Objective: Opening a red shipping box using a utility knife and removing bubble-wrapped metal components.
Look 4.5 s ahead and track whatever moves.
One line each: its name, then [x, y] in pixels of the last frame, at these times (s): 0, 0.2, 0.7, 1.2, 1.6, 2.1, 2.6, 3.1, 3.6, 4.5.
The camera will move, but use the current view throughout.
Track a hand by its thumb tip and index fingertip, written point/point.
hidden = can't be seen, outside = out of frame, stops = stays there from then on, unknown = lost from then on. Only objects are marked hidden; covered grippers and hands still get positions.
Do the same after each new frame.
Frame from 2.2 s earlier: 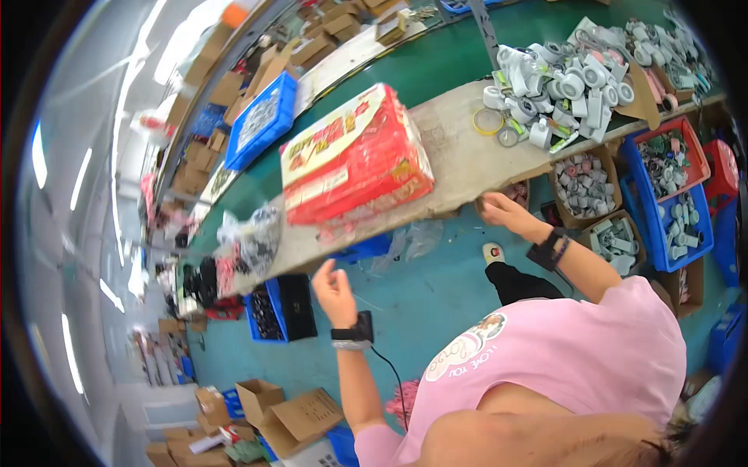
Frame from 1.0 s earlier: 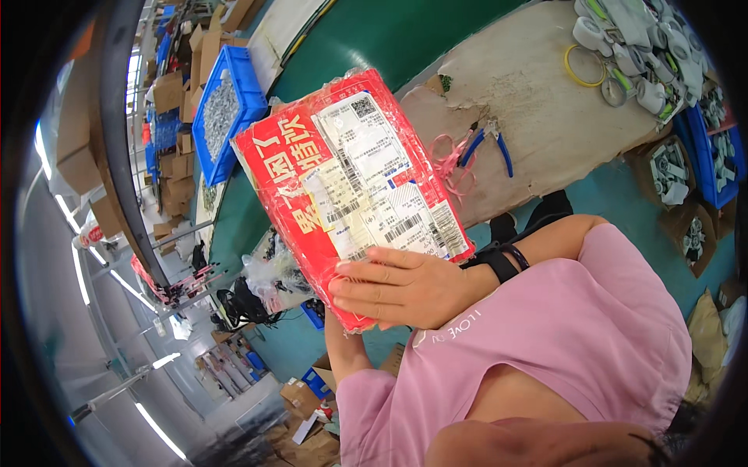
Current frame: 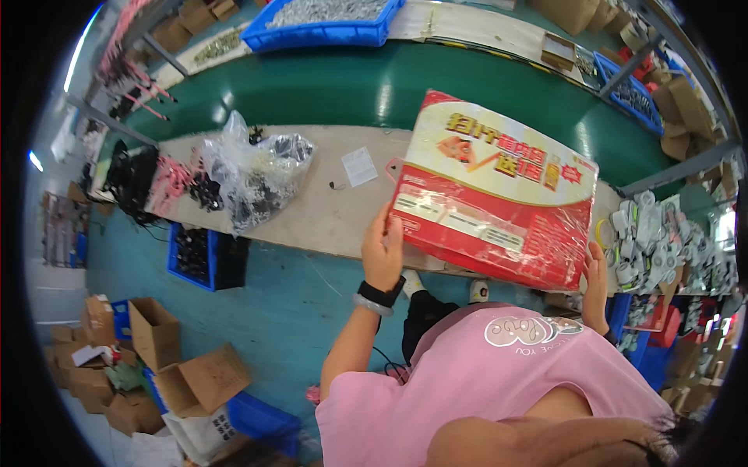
red cardboard shipping box: [496, 193] [485, 186] [487, 187] [496, 201] [501, 222] [508, 253] [513, 263] [500, 203] [497, 203] [511, 169]
left hand: [398, 221]/[388, 203] [413, 243]/[395, 211] [394, 227]/[394, 204] [438, 180]/[425, 144] [391, 250]/[373, 202] [367, 307]/[356, 282] [364, 298]/[346, 270] [391, 200]/[389, 182] [365, 225]/[373, 216] [411, 171]/[406, 158]
right hand: [593, 260]/[590, 242] [600, 241]/[593, 233] [612, 232]/[601, 244] [592, 148]/[579, 168] [590, 210]/[594, 206] [569, 329]/[587, 309] [569, 324]/[591, 305] [577, 157]/[573, 148] [572, 282]/[551, 261] [585, 208]/[591, 196]

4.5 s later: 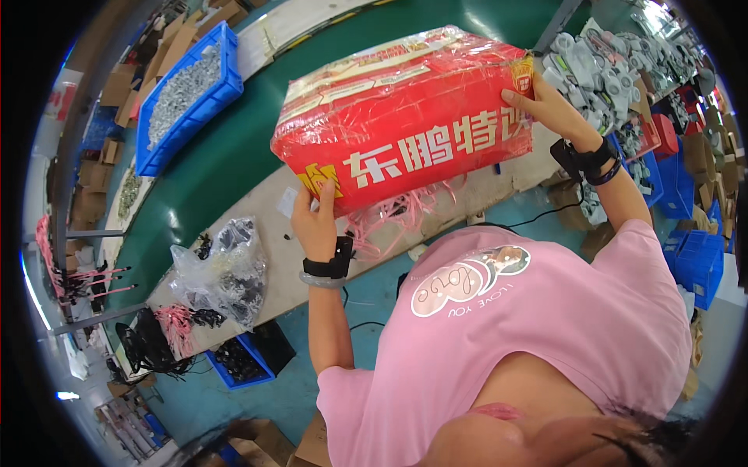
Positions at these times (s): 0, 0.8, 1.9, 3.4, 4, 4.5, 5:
red cardboard shipping box: [406, 120] [412, 115] [389, 75] [399, 75] [472, 51] [437, 83] [418, 115]
left hand: [329, 185]/[319, 177] [351, 216]/[323, 206] [302, 81]/[272, 99] [235, 136]/[240, 139] unknown
right hand: [503, 99]/[504, 82] [510, 141]/[524, 110] [441, 3]/[454, 21] [497, 134]/[504, 70] [505, 143]/[502, 89] [482, 162]/[470, 137] [477, 192]/[463, 178]

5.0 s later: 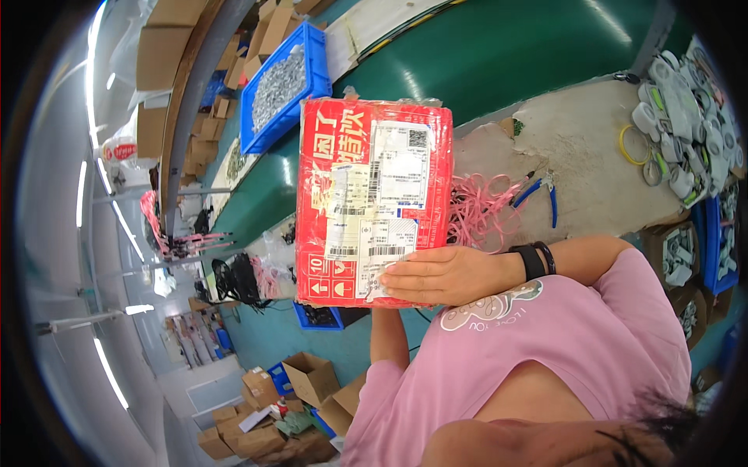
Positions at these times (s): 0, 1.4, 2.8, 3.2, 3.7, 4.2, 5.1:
red cardboard shipping box: [374, 202] [317, 227] [324, 218] [338, 218] [355, 214] [416, 210] [415, 204]
right hand: [427, 292]/[393, 286] [356, 347]/[340, 335] [416, 211]/[401, 177] [407, 208]/[392, 157] [405, 208]/[407, 152] [513, 137]/[481, 132] [585, 231]/[584, 233]

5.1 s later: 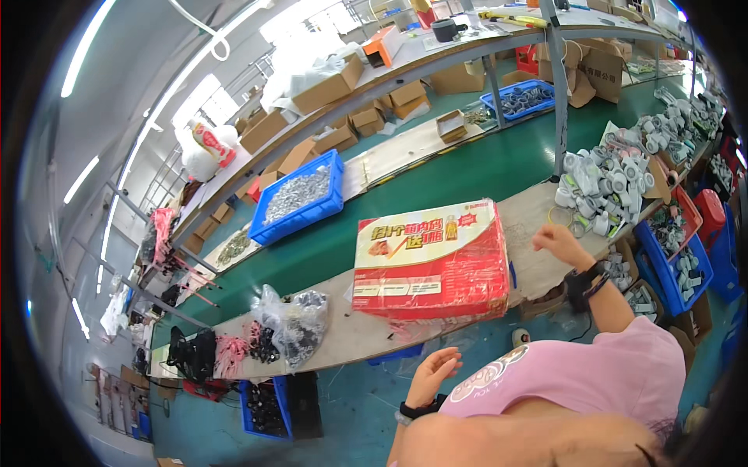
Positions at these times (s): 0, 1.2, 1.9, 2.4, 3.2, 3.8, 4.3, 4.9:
red cardboard shipping box: [430, 262] [430, 262] [429, 259] [435, 267] [431, 267] [284, 292] stops
left hand: [452, 360]/[455, 350] [363, 316]/[356, 309] [362, 289]/[349, 283] [362, 307]/[350, 304] [370, 304]/[352, 305] [362, 347]/[365, 330] [334, 367]/[341, 359] [337, 365]/[346, 358]
right hand: [537, 240]/[538, 245] [541, 165]/[540, 172] [476, 220]/[471, 209] [487, 220]/[480, 206] [495, 218]/[491, 207] [209, 222]/[219, 209] [213, 171]/[216, 168] [201, 196]/[204, 188]

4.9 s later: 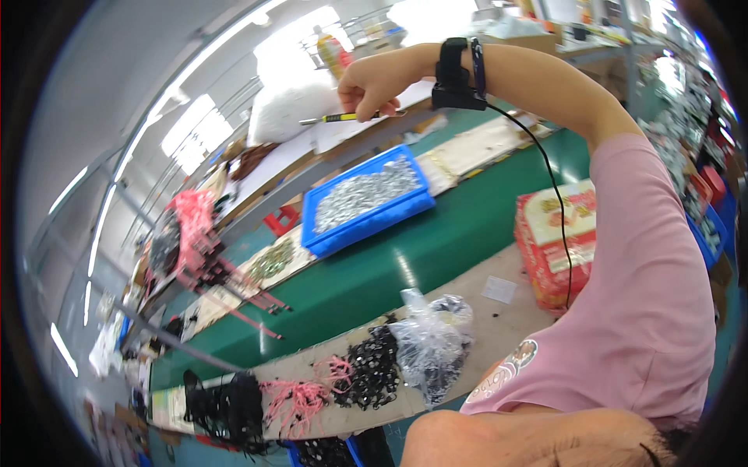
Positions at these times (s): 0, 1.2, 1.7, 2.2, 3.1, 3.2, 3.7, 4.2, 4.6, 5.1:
red cardboard shipping box: [557, 245] [637, 218] [619, 214] [583, 243] [615, 191] [621, 192] [634, 205] [633, 200] [626, 206] [566, 268]
yellow and black utility knife: [345, 117] [673, 232] [653, 216] [599, 198] [623, 158] [627, 161] [641, 172] [640, 171] [636, 173] [626, 170]
left hand: [500, 371]/[502, 361] [631, 269]/[628, 246] [613, 257]/[606, 237] [493, 210]/[499, 231] [557, 252]/[534, 255] [565, 270]/[539, 273] [573, 299]/[549, 314] [576, 302]/[550, 308] [562, 310]/[528, 311] [540, 294]/[519, 295]
right hand: [365, 119]/[362, 113] [685, 234]/[666, 231] [661, 224]/[650, 217] [599, 202]/[595, 208] [627, 166]/[619, 167] [629, 170]/[622, 171] [641, 180]/[633, 179] [640, 179]/[631, 177] [639, 181]/[630, 179] [630, 173]/[624, 177]

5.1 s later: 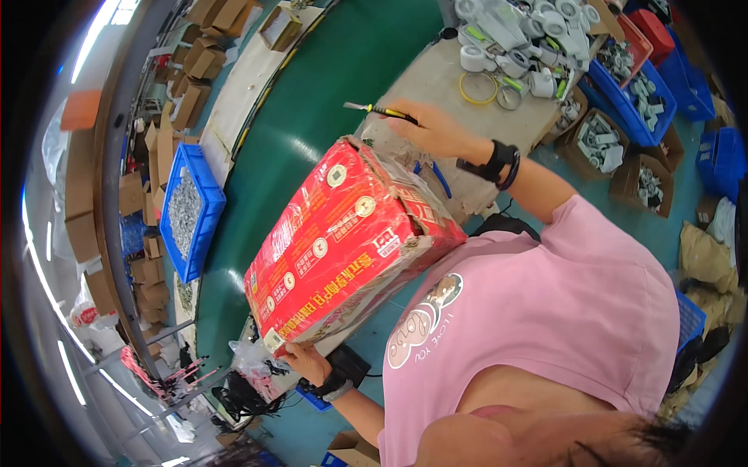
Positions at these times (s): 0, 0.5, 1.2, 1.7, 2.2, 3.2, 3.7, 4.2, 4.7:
red cardboard shipping box: [348, 245] [347, 243] [343, 242] [341, 243] [323, 265] [326, 258] [328, 257] [335, 253] [328, 264]
yellow and black utility knife: [383, 111] hidden hidden [413, 175] [411, 184] hidden hidden hidden hidden
left hand: [284, 345]/[279, 335] [285, 338]/[276, 330] [303, 316]/[291, 310] [301, 323]/[280, 319] [407, 278]/[353, 254] [426, 240]/[413, 236] [420, 244]/[412, 241] [426, 241]/[418, 237] [422, 231]/[413, 231]
right hand: [389, 122]/[385, 122] [394, 131]/[396, 128] [439, 247]/[443, 245] [429, 179]/[423, 164] [421, 186]/[427, 168] [384, 184]/[376, 179] [381, 183]/[373, 180] [340, 143]/[334, 130] [387, 177]/[366, 180]

